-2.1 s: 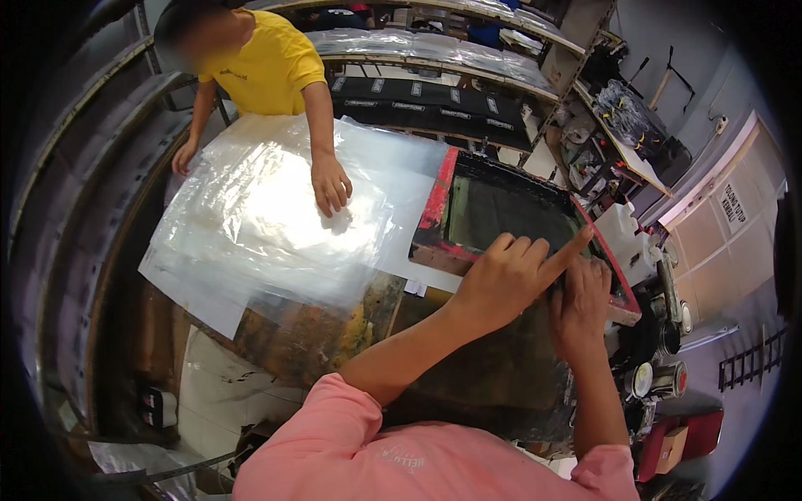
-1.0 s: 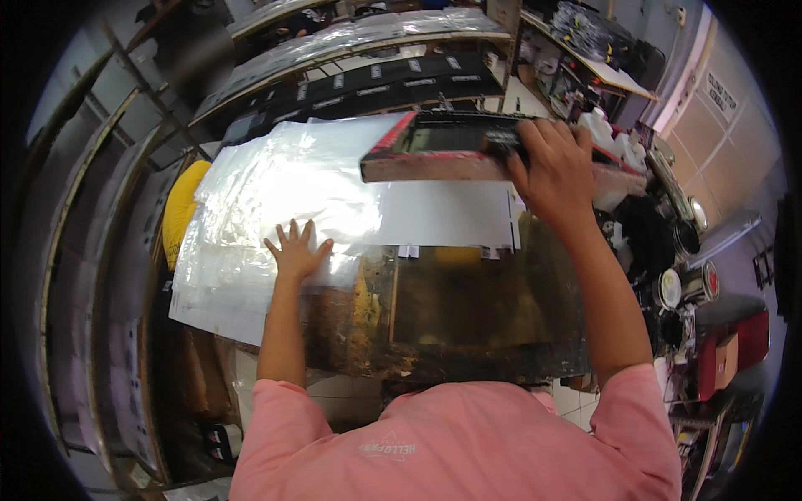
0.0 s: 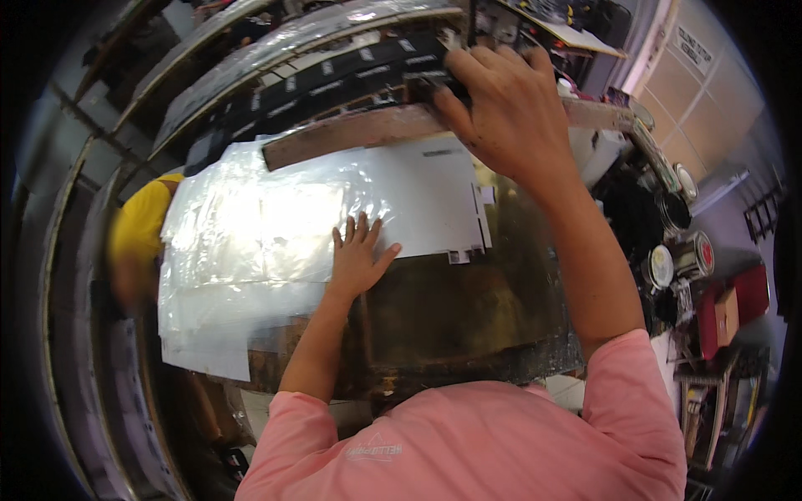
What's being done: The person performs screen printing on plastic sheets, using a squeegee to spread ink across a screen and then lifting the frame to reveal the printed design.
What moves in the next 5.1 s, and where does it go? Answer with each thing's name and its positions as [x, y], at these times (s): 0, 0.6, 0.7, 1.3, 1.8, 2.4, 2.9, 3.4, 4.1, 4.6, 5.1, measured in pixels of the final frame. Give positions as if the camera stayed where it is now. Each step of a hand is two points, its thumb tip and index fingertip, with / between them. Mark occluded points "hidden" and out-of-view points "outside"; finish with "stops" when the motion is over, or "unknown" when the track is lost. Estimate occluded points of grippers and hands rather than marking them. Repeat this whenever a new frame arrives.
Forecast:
red wooden screen printing frame: [432, 115] [439, 111] [434, 113] [444, 159] [453, 201] [451, 205] [447, 210] [438, 193] [442, 133] [414, 133] [403, 132]
ink-stained wooden squeegee: [445, 85] [438, 77] [439, 77] [459, 165] [459, 246] [445, 133] [436, 133] [465, 238] [448, 87] [460, 92] [468, 100]
clear plastic sheet: [320, 213] [393, 213] [392, 214] [323, 213] [323, 213] [323, 213] [323, 213] [323, 213] [400, 219] [389, 217] [393, 213]
left hand: [396, 247]/[372, 217] [486, 272]/[459, 219] [485, 274]/[459, 222] [339, 248]/[299, 191] [400, 315]/[355, 273] [400, 321]/[355, 274] [401, 327]/[359, 282] [385, 284]/[334, 250] [466, 294]/[437, 247] [469, 293]/[441, 249] [473, 290]/[444, 249]
right hand: [433, 93]/[461, 79] [426, 88]/[466, 76] [427, 88]/[466, 75] [453, 181]/[471, 151] [476, 251]/[461, 229] [463, 144]/[448, 122] [450, 136]/[439, 126] [471, 257]/[475, 223] [427, 85]/[468, 77] [457, 90]/[467, 67] [473, 96]/[480, 69]

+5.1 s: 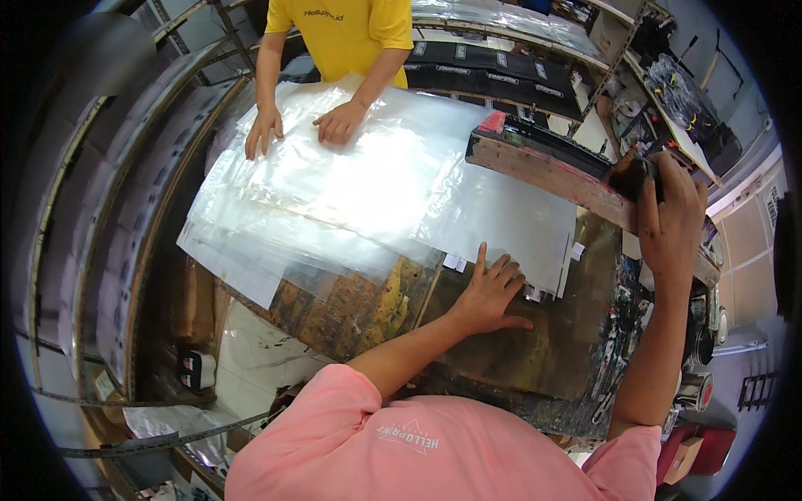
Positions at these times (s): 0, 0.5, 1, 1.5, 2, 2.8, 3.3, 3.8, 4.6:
red wooden screen printing frame: [576, 169] [577, 170] [577, 171] [575, 173] [592, 206] [538, 242] [538, 242] [547, 245] [602, 177]
ink-stained wooden squeegee: [637, 178] [633, 177] [631, 180] [631, 181] [619, 201] [551, 171] [544, 210] [531, 282] [625, 142]
clear plastic sheet: [482, 219] [482, 216] [481, 219] [479, 222] [414, 198] [414, 198] [414, 198] [414, 198] [473, 223]
right hand: [645, 179]/[656, 159] [642, 179]/[655, 165] [641, 181]/[653, 168] [637, 181]/[652, 169] [612, 200]/[635, 196] [560, 175]/[557, 165] [557, 217]/[553, 208] [534, 292]/[542, 278] [620, 137]/[641, 155]

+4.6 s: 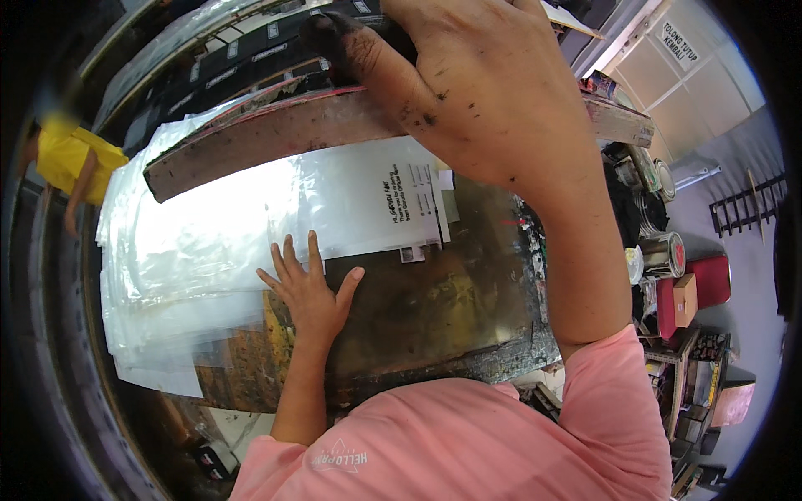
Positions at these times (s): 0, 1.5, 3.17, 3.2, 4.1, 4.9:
red wooden screen printing frame: [363, 113] [331, 107] [369, 98] [366, 99] [402, 190] [404, 184]
ink-stained wooden squeegee: [376, 40] [400, 46] [373, 47] [380, 47] [399, 236] [408, 247]
clear plastic sheet: [326, 207] [166, 250] hidden hidden hidden hidden
clear plastic sheet: hidden [219, 217] [335, 199] [333, 200] [242, 206] [242, 206]
left hand: [356, 270]/[309, 234] [261, 254]/[244, 228] [429, 289]/[403, 237] [428, 286]/[403, 236] [349, 326]/[299, 278] [332, 308]/[270, 269]
right hand: [350, 40]/[426, 40] [407, 44]/[421, 7] [336, 53]/[413, 35] [334, 51]/[410, 32] [417, 235]/[410, 227] [432, 252]/[426, 227]

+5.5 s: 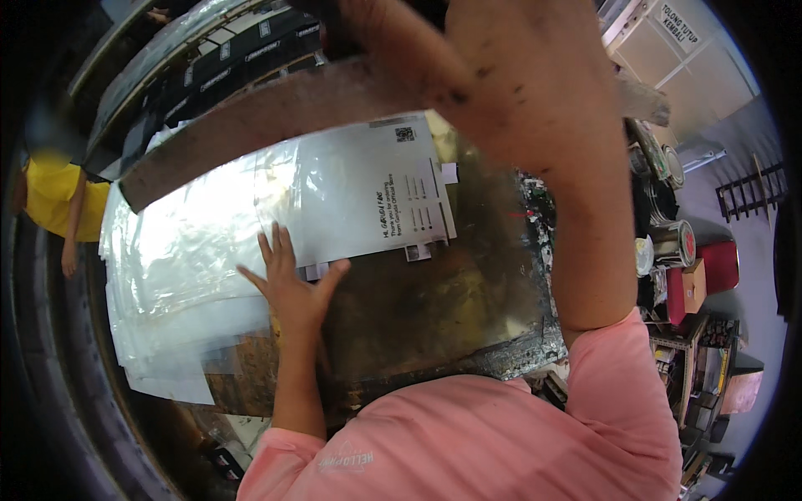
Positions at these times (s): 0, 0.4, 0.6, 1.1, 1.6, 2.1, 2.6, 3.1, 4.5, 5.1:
red wooden screen printing frame: [370, 85] [292, 119] [307, 123] [340, 128] [340, 121] [364, 108] [395, 156] [405, 190] [328, 105] [322, 118]
ink-stained wooden squeegee: [388, 19] [383, 23] [398, 33] [412, 72] [409, 38] [379, 28] [392, 142] [379, 104] [344, 39] [383, 57]
clear plastic sheet: [332, 200] [219, 247] [165, 260] [86, 286] [86, 286] hidden hidden hidden hidden hidden
clear plastic sheet: hidden hidden hidden [200, 241] [270, 220] [330, 209] [313, 254] [313, 254] [310, 205] [163, 302]
left hand: [336, 259]/[281, 227] [194, 280]/[171, 273] [156, 312]/[136, 312] [242, 255]/[226, 243] [346, 239]/[323, 212] [458, 269]/[411, 210] [300, 268]/[250, 222] [352, 330]/[303, 289] [318, 237]/[271, 208] [146, 303]/[130, 301]
right hand: [349, 21]/[440, 10] [315, 48]/[428, 21] [384, 42]/[413, 3] [394, 78]/[430, 25] [381, 46]/[442, 15] [362, 44]/[433, 25] [380, 151]/[414, 87] [392, 108]/[381, 90] [357, 66]/[399, 24] [376, 59]/[396, 11]

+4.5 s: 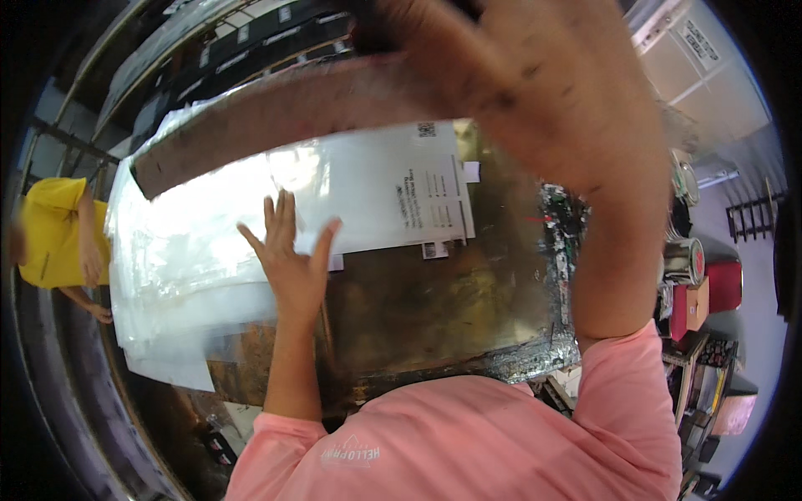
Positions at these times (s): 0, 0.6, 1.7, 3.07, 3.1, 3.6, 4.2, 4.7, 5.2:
red wooden screen printing frame: [376, 88] [363, 102] [420, 113] [422, 180] [423, 181] [414, 165] [493, 115] [408, 57] [393, 67]
ink-stained wooden squeegee: [401, 19] [438, 45] [421, 15] [415, 177] [413, 164] [418, 176] [453, 112] [456, 28] [463, 24]
clear plastic sheet: [338, 194] [166, 285] hidden hidden hidden hidden hidden hidden hidden
clear plastic sheet: hidden hidden [335, 199] [268, 209] [268, 209] [268, 209] [317, 217] [225, 237] [156, 287]
left hand: [335, 226]/[288, 193] [148, 284]/[131, 281] [444, 276]/[415, 217] [366, 327]/[314, 282] [367, 329]/[315, 283] [362, 320]/[309, 276] [353, 270]/[285, 234] [241, 268]/[201, 251] [258, 241]/[241, 218]
right hand: [415, 49]/[459, 13] [434, 46]/outside [411, 24]/[496, 30] [435, 175]/[423, 162] [432, 161]/[421, 148] [438, 173]/[424, 153] [426, 131]/[483, 86] [443, 36]/[492, 1] [471, 19]/outside

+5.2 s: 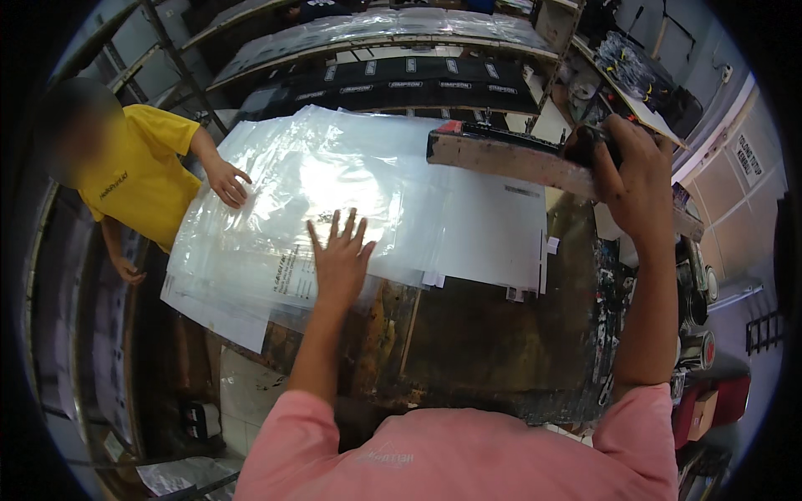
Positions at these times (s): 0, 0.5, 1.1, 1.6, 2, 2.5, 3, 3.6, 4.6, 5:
red wooden screen printing frame: [551, 157] [541, 159] [551, 183] [581, 168] [567, 171] [519, 241] [509, 249] [532, 240] [584, 177] [566, 177]
ink-stained wooden squeegee: [591, 145] [593, 144] [592, 155] [593, 135] [587, 135] [528, 199] [511, 194] [512, 294] [571, 166] [571, 176]
clear plastic sheet: [363, 207] [359, 210] [414, 221] [460, 232] [456, 226] [399, 218] [399, 218] [399, 218] [390, 222] [238, 264]
left hand: [371, 244]/[363, 220] [356, 222]/[354, 222] [480, 307]/[460, 249] [530, 340]/[521, 284] [529, 322]/[521, 270] [442, 337]/[414, 282] [434, 346]/[406, 295] [438, 323]/[411, 277] [342, 234]/[323, 210] [207, 257]/[184, 250]
right hand: [598, 145]/[610, 125] [595, 141]/[612, 124] [575, 154]/[597, 141] [584, 134]/[613, 149] [576, 132]/[601, 138] [536, 213]/[538, 188] [522, 197]/[518, 188] [503, 303]/[522, 281] [558, 171]/[582, 158] [554, 176]/[582, 167]

